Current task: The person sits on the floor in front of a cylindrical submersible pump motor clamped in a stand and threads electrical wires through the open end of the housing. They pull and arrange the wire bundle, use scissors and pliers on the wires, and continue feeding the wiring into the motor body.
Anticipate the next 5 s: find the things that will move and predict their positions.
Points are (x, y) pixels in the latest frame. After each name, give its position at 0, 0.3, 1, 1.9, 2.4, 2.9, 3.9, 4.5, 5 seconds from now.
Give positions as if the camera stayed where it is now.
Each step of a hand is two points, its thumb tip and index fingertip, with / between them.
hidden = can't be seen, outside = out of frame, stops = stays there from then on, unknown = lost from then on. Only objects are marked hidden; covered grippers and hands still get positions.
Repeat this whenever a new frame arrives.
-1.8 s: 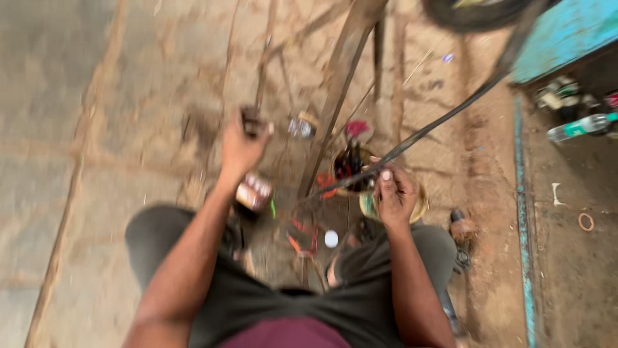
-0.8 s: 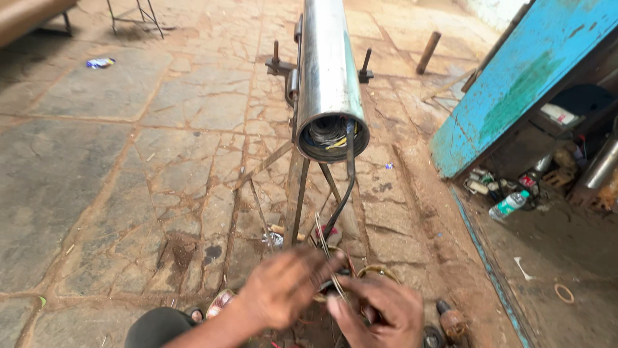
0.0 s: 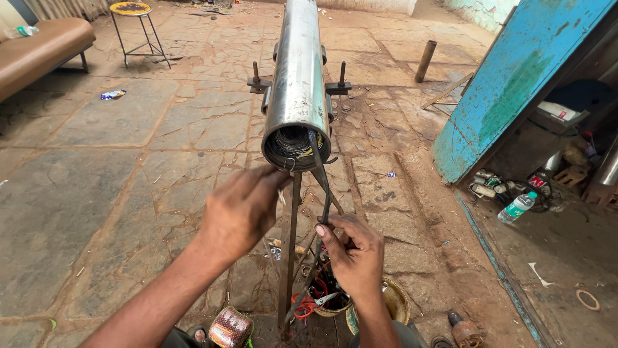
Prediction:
red-handled scissors: (314, 304) (314, 304) (314, 304) (314, 304) (322, 296) (353, 274) (346, 240) (347, 243) (335, 230)
black motor cable: (326, 208) (330, 211) (331, 213) (309, 220) stops
thin white wire loop: (289, 172) (290, 174) (289, 171) (223, 262) (230, 256) (234, 253) (236, 263) (235, 263) (235, 246)
left hand: (273, 186)/(283, 174) (275, 205)/(285, 183) (276, 189)/(288, 175) (229, 261)/(228, 258) (232, 255)/(231, 258) (236, 253)/(237, 256) (236, 264)/(237, 264) (235, 263)/(237, 262) (234, 249)/(245, 244)
right hand: (323, 229)/(326, 222) (329, 229)/(335, 219) (332, 231)/(338, 220) outside (284, 303)/(285, 271) (327, 262)/(356, 252) (312, 247)/(366, 263) (318, 252)/(375, 270) (321, 271)/(339, 247)

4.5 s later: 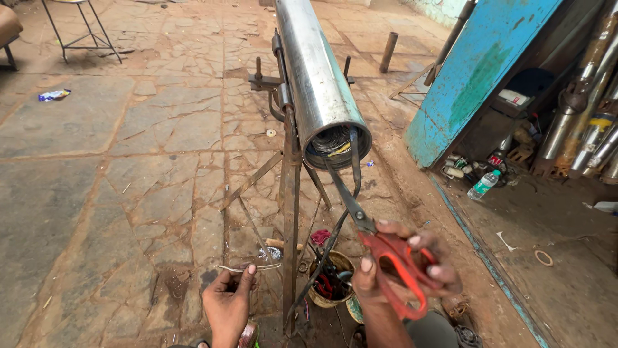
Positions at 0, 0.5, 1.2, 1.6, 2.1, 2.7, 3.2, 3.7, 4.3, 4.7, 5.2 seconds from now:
red-handled scissors: (373, 236) (370, 227) (353, 225) (342, 230) (334, 231) (339, 236) (342, 234) (338, 230) (412, 256) (354, 260) (344, 273)
black motor cable: (340, 222) (340, 222) (355, 175) (355, 175) (357, 173) (356, 173) (358, 174) (358, 177) (350, 221) stops
thin white wire loop: (249, 269) (257, 252) (308, 193) (302, 191) (295, 194) (299, 196) (301, 194) (302, 195) (316, 184) (328, 175) (329, 170)
left hand: (251, 269)/(250, 268) (257, 255)/(266, 249) (348, 197)/(361, 194) (342, 197)/(356, 196) (335, 194)/(354, 193) (338, 200)/(354, 198) (341, 199)/(356, 198) (336, 197)/(349, 207) (266, 217)/(275, 201) (316, 199)/(316, 189) (321, 204)/(329, 187)
right hand: (366, 248)/(427, 259) (388, 267)/(401, 241) (400, 303)/(366, 246) (380, 295)/(358, 247) (360, 287)/(351, 250) (353, 280)/(353, 252) (358, 277)/(358, 251) (348, 272)/(348, 249) (435, 267)/(436, 263) (352, 252)/(351, 247) (373, 234)/(368, 230)

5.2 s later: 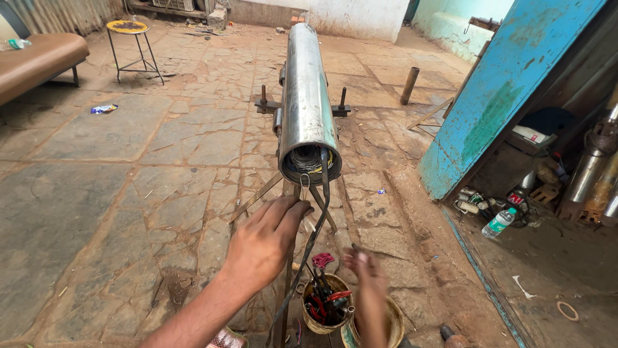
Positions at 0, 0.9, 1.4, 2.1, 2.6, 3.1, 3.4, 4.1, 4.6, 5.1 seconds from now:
thin white wire loop: (304, 186) (305, 181) (307, 182) (307, 194) (307, 202) (286, 217) (261, 198) (309, 190) stops
thin red wire: hidden hidden hidden hidden hidden hidden hidden (298, 191) (353, 187) (320, 181)
left hand: (295, 216)/(302, 201) (295, 216)/(300, 189) (303, 213)/(301, 196) (304, 203)/(308, 208) (306, 211)/(312, 235) (278, 239)/(280, 261) (256, 228)/(259, 256) (310, 208)/(322, 230) (311, 209)/(323, 235) (313, 209)/(326, 235)
right hand: (360, 256)/(356, 252) (317, 193)/(320, 183) (318, 176)/(324, 169) (325, 175)/(330, 179) (326, 168)/(329, 168) (315, 188)/(306, 182) (305, 212)/(305, 210) (339, 196)/(337, 191) (360, 208)/(357, 199) (346, 192)/(351, 183)

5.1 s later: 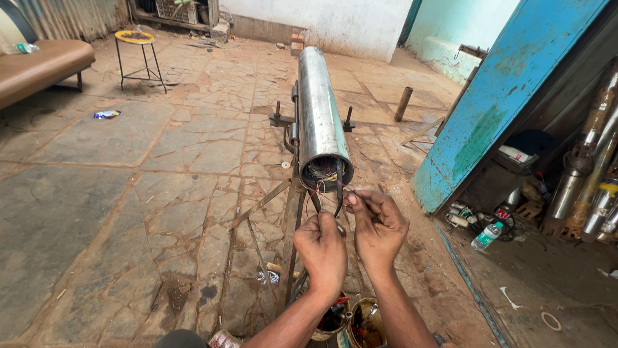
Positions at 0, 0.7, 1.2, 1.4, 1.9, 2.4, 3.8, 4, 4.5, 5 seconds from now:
thin red wire: (333, 189) (330, 169) (322, 192) (320, 199) (323, 193) (325, 191) (320, 190) (310, 194) (309, 191) (316, 188)
left hand: (325, 213)/(337, 236) (324, 195)/(336, 214) (328, 198)/(336, 223) (330, 201)/(338, 221) (328, 203)/(335, 219) (328, 196)/(336, 213) (327, 222)/(324, 231) (337, 207)/(335, 220) (327, 241)/(318, 232) (298, 205)/(311, 221)
right hand: (356, 198)/(360, 191) (336, 180)/(342, 172) (332, 177)/(345, 184) (335, 185)/(344, 182) (338, 184)/(342, 183) (337, 179)/(340, 178) (329, 192)/(327, 186) (333, 190)/(327, 185) (329, 188)/(328, 181) (327, 178)/(329, 171)

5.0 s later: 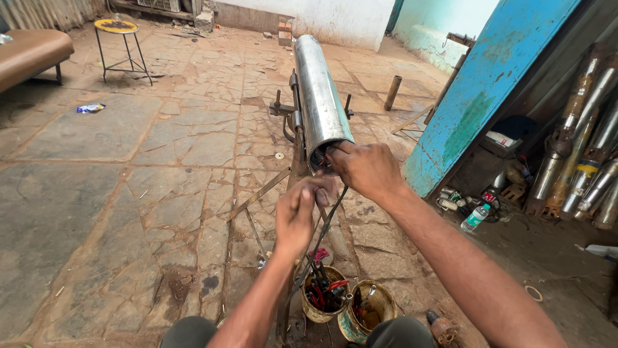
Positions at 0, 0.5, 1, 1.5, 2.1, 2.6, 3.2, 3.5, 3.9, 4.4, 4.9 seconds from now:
red-handled scissors: (336, 285) (336, 285) (336, 285) (336, 285) (336, 285) (336, 285) (336, 285) (336, 285) (336, 285) (345, 276) (355, 266)
thin red wire: (322, 173) (319, 194) (326, 170) (328, 159) (332, 145) (325, 161) (318, 200) (318, 204) (306, 201) (308, 192) (310, 184)
left hand: (307, 189)/(318, 204) (331, 241)/(320, 251) (332, 236)/(319, 252) (314, 169)/(324, 181) (314, 173)/(317, 178) (260, 172)/(280, 189) (327, 244)/(320, 249) (313, 253)/(312, 258) (296, 272)/(294, 272) (289, 265)/(285, 275) (303, 278)/(301, 277)
right hand: (332, 163)/(332, 156) (331, 156)/(334, 153) (339, 190)/(331, 183) (346, 190)/(340, 177) (327, 151)/(335, 149) (335, 162)/(340, 163) (335, 165)/(338, 159) (335, 167)/(341, 167) (359, 247)/(362, 241) (332, 272)/(334, 260) (358, 278)/(366, 271)

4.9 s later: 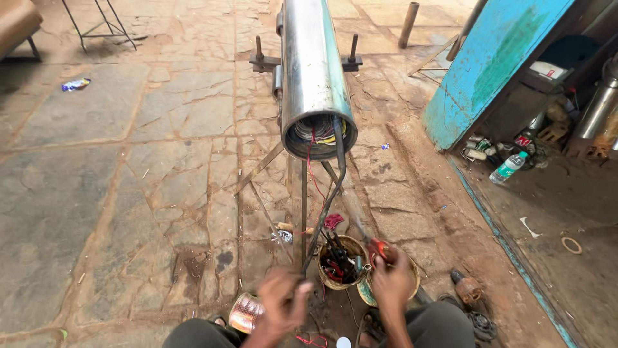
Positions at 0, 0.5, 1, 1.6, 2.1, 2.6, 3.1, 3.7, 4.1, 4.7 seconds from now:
red-handled scissors: (372, 244) (361, 291) (351, 297) (352, 303) (351, 302) (349, 306) (326, 275) (291, 220) (297, 203) (302, 188)
left hand: (310, 277)/(308, 275) (369, 303)/(360, 308) (360, 290)/(363, 305) (315, 146)/(309, 130) (309, 146)/(295, 141) (304, 153)/(298, 146) (284, 166)/(278, 159) (296, 140)/(293, 133) (292, 140)/(291, 132) (290, 141)/(294, 131)
right hand: (376, 257)/(384, 249) (350, 326)/(357, 297) (337, 325)/(329, 299) (331, 319)/(321, 305) (327, 326)/(321, 303) (327, 333)/(320, 309) (314, 308)/(315, 303) (324, 248)/(274, 235) (335, 229)/(278, 204) (336, 212)/(286, 193)

